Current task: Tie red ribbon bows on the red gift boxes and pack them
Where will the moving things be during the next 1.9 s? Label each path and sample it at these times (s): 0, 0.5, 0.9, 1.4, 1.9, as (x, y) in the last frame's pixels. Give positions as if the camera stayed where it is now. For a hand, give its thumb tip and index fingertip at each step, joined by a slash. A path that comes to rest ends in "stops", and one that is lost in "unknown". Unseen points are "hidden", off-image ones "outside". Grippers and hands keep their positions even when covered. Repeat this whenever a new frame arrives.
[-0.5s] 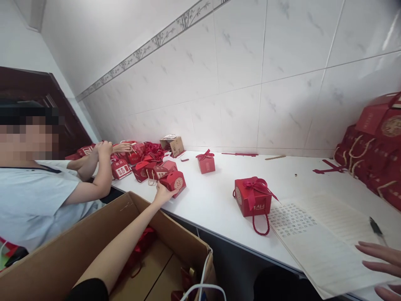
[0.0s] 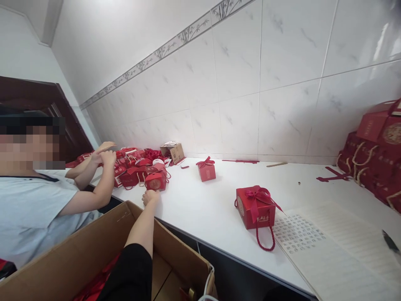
left hand: (160, 187)/(153, 187) (212, 179)/(209, 174) (250, 190)/(240, 181) (259, 200)/(247, 188) (256, 198)/(244, 187)

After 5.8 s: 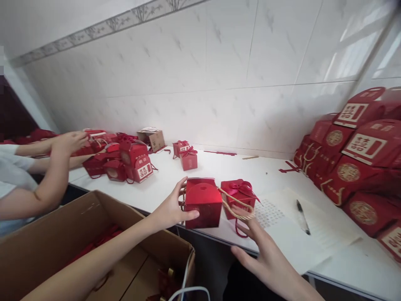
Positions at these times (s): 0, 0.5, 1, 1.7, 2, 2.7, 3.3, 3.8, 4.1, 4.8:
red gift box with gold cord handles: (203, 203) (148, 175) (142, 166) stops
left hand: (198, 212)/(188, 178) (151, 179)/(129, 171) (195, 170)/(194, 163) (241, 190)/(235, 194) (239, 185)/(237, 190) (233, 188)/(230, 192) (233, 190)/(230, 191) (228, 188)/(224, 191) (226, 188)/(226, 188) (227, 192)/(236, 192)

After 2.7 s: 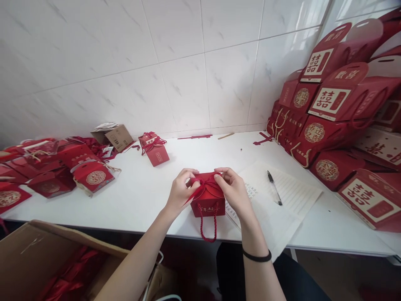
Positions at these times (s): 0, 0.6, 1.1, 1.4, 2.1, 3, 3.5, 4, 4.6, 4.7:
left hand: (198, 181)/(195, 185) (198, 183)/(195, 185) (193, 181)/(188, 186) (192, 181)/(191, 181) (192, 187)/(201, 184) (205, 187)/(208, 187) (204, 184)/(207, 186) (204, 186)/(206, 186) (205, 188)/(206, 189) (205, 188)/(206, 189)
right hand: (215, 173)/(213, 171) (218, 176)/(218, 171) (220, 179)/(217, 172) (221, 179)/(218, 174) (216, 177)/(217, 177) (219, 187)/(220, 175) (221, 184)/(221, 171) (218, 181)/(218, 178) (221, 185)/(220, 183) (220, 188)/(220, 188)

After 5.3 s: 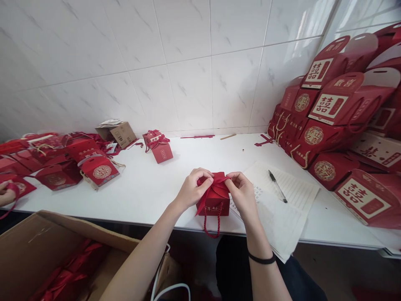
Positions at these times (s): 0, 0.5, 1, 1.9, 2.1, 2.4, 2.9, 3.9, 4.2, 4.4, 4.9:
red gift box with satin bow and red cord handle: (213, 196) (213, 196) (213, 196) (213, 196) (213, 197) (213, 196) (214, 198) (216, 190) (214, 189) (218, 189) (221, 186)
right hand: (225, 179)/(226, 179) (228, 183)/(230, 176) (228, 175)/(228, 174) (228, 177)/(222, 177) (228, 176)/(224, 175) (228, 179)/(225, 177) (238, 170)/(235, 168) (198, 212)/(199, 234) (199, 217)/(204, 240) (192, 217)/(198, 235) (189, 218)/(200, 231)

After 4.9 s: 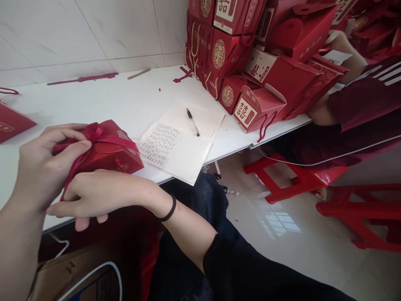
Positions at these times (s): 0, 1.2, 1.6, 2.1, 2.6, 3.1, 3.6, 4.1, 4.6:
red gift box with satin bow and red cord handle: (108, 150) (97, 170) (95, 170) (100, 171) (99, 173) (99, 173) (99, 173) (103, 171) (100, 172)
left hand: (86, 139)/(92, 144) (87, 151)/(90, 152) (90, 152)/(92, 155) (91, 153)/(94, 156) (94, 151)/(99, 152) (97, 152)/(98, 153) (97, 153)/(96, 154) (94, 149)/(101, 153) (92, 149)/(97, 155)
right hand: (46, 222)/(74, 228) (100, 149)/(132, 161) (103, 154)/(133, 165) (122, 125)/(135, 139) (99, 140)/(99, 149) (95, 136)/(104, 151) (94, 138)/(112, 148) (118, 145)/(106, 131) (108, 139)/(118, 149)

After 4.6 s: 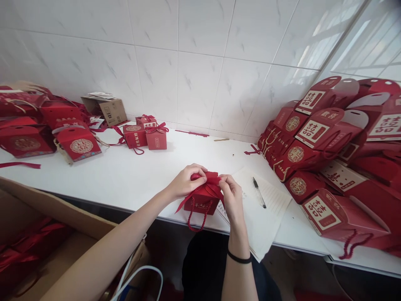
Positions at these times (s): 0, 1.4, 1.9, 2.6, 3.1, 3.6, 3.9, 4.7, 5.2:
left hand: (208, 180)/(206, 184) (199, 171)/(197, 166) (200, 171)/(200, 174) (204, 169)/(199, 179) (202, 169)/(198, 172) (202, 172)/(193, 180) (203, 175)/(195, 182) (204, 174)/(192, 178) (205, 179)/(195, 185)

